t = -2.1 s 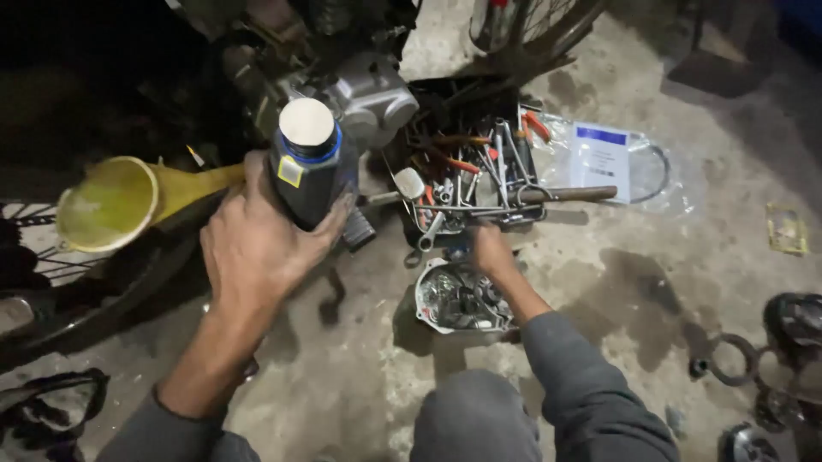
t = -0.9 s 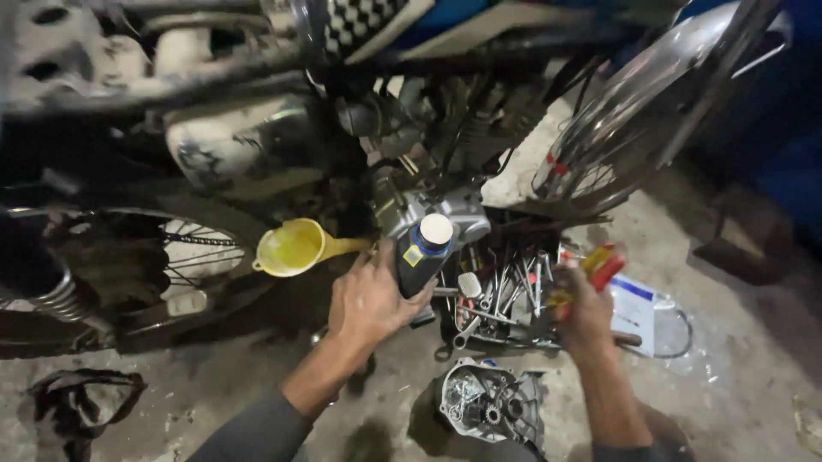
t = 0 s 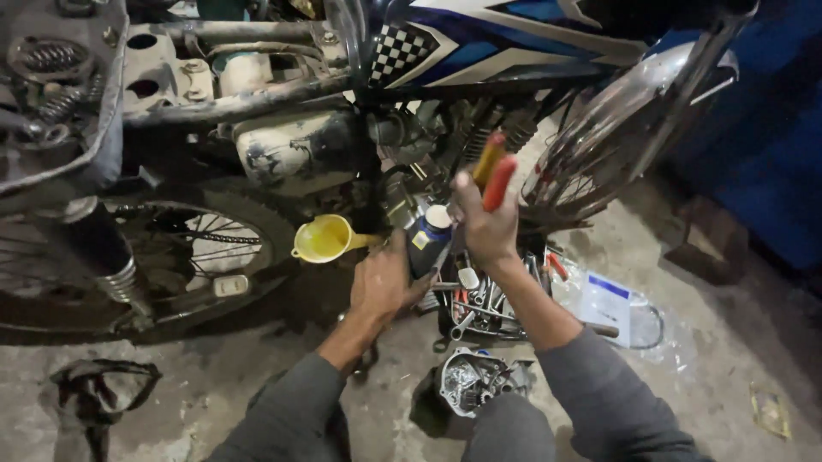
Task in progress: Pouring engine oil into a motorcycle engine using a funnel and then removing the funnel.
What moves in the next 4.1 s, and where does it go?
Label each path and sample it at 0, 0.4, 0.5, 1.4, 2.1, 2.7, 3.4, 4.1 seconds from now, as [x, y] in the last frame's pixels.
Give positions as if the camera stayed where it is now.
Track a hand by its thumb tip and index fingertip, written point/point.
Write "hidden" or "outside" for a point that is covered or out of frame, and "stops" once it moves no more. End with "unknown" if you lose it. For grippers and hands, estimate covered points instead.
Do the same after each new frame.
black engine oil bottle: [428, 241] [439, 247] [440, 250] [444, 253] [443, 251] [435, 253] [433, 261] [442, 259]
red and yellow handled pliers: [489, 182] [486, 157] [542, 128] [589, 179] [546, 191] [402, 416] [391, 396] [391, 396]
left hand: [432, 281]/[402, 242] [441, 277]/[413, 234] [441, 279]/[415, 233] [443, 281]/[416, 238] [444, 281]/[415, 243] [436, 282]/[411, 247] [432, 292]/[422, 241] [432, 290]/[423, 244]
right hand: [463, 173]/[460, 182] [467, 141]/[504, 141] [516, 99]/[657, 77] [618, 106]/[596, 135] [564, 143]/[545, 159] [422, 356]/[440, 347] [454, 239]/[441, 236] [472, 216]/[476, 217]

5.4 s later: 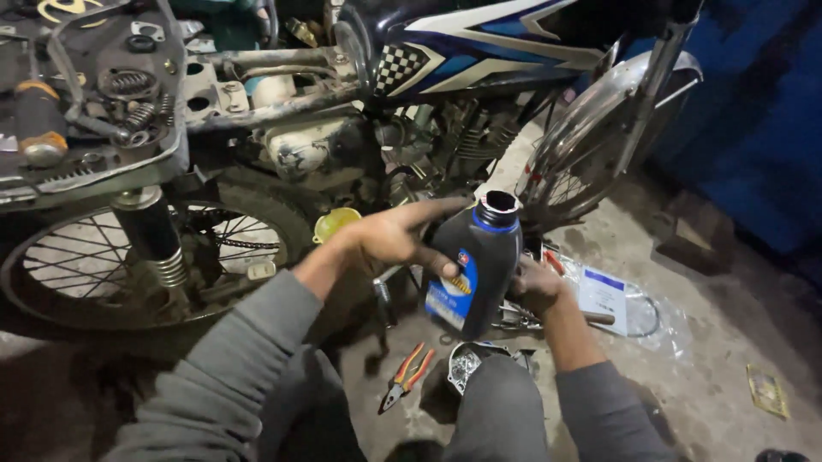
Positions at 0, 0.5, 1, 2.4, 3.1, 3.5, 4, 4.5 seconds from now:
black engine oil bottle: [473, 269] [423, 263] [425, 206] [425, 213] [429, 210] stops
left hand: [461, 283]/[476, 216] [399, 246]/[445, 189] [321, 242]/[307, 231] [325, 212]/[333, 218] [331, 206]/[336, 213] [333, 205]/[336, 216] [331, 208]/[336, 213] [331, 213]/[337, 217]
right hand: [509, 293]/[495, 256] [443, 301]/[440, 266] [424, 240]/[444, 199] [434, 236]/[447, 199] [451, 232]/[455, 192] [436, 229]/[456, 193] [443, 228]/[462, 191] [452, 227]/[459, 190]

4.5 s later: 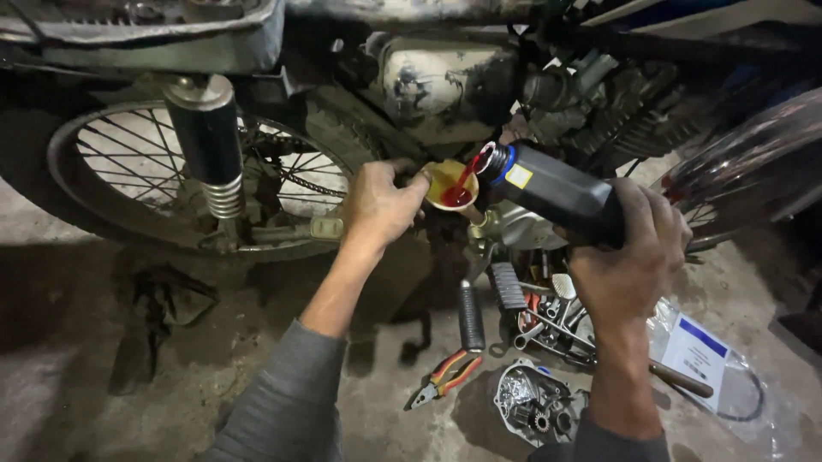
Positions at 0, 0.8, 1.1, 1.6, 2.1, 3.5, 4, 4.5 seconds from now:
black engine oil bottle: [560, 193] [561, 193] [561, 193] [565, 194] [557, 192] [544, 199] [551, 199] [566, 197]
left hand: [429, 171]/[432, 178] [430, 174]/[416, 169] [434, 171]/[425, 179] [431, 173]/[428, 175] [428, 172]/[433, 178] [427, 175]/[430, 178] [424, 176]/[435, 179] [424, 176]/[429, 185]
right hand: [579, 230]/[614, 183] [588, 234]/[619, 178] [595, 236]/[619, 180] [597, 234]/[620, 179] [563, 226]/[613, 180] [562, 238]/[593, 189] [571, 235]/[607, 179] [603, 235]/[625, 179]

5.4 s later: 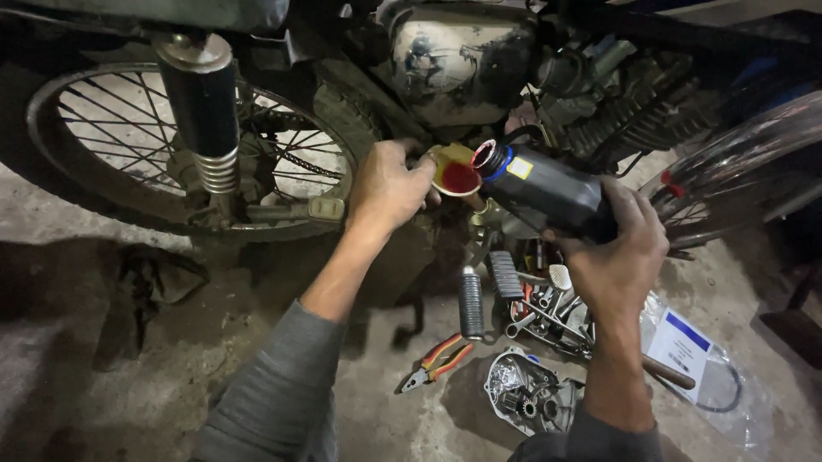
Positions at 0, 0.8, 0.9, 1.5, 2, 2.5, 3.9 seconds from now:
black engine oil bottle: [550, 191] [549, 190] [549, 190] [560, 192] [572, 187] [569, 183] [559, 189]
right hand: [549, 232]/[597, 179] [555, 229]/[606, 173] [557, 228]/[608, 173] [585, 230]/[617, 170] [607, 239]/[629, 173] [573, 221]/[627, 169] [588, 245]/[615, 174]

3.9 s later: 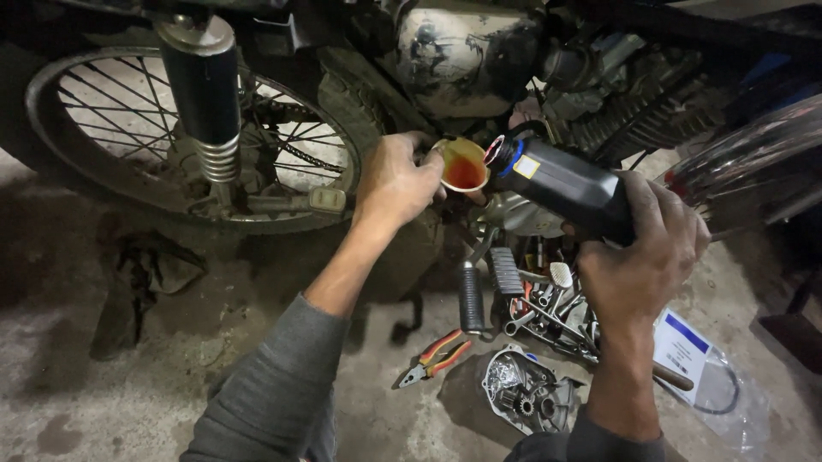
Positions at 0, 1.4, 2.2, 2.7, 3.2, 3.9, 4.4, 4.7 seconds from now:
black engine oil bottle: [568, 187] [584, 188] [558, 188] [563, 188] [569, 189] [583, 186] stops
right hand: [596, 245]/[625, 174] [620, 230]/[645, 171] [556, 227]/[614, 172] [582, 234]/[625, 173] [601, 234]/[619, 170] [623, 238]/[642, 170] [617, 247]/[637, 174] [614, 245]/[635, 173]

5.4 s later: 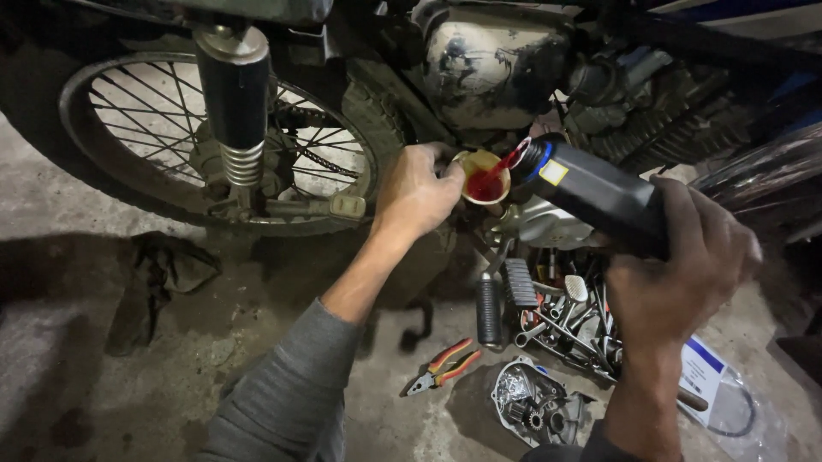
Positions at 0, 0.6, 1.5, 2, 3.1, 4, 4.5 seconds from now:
black engine oil bottle: [598, 196] [577, 200] [586, 199] stops
right hand: [626, 235]/[659, 180] [583, 240]/[637, 184] [621, 236]/[644, 183] [627, 254]/[643, 185] [607, 242]/[643, 178] [603, 242]/[639, 179] [625, 239]/[640, 179]

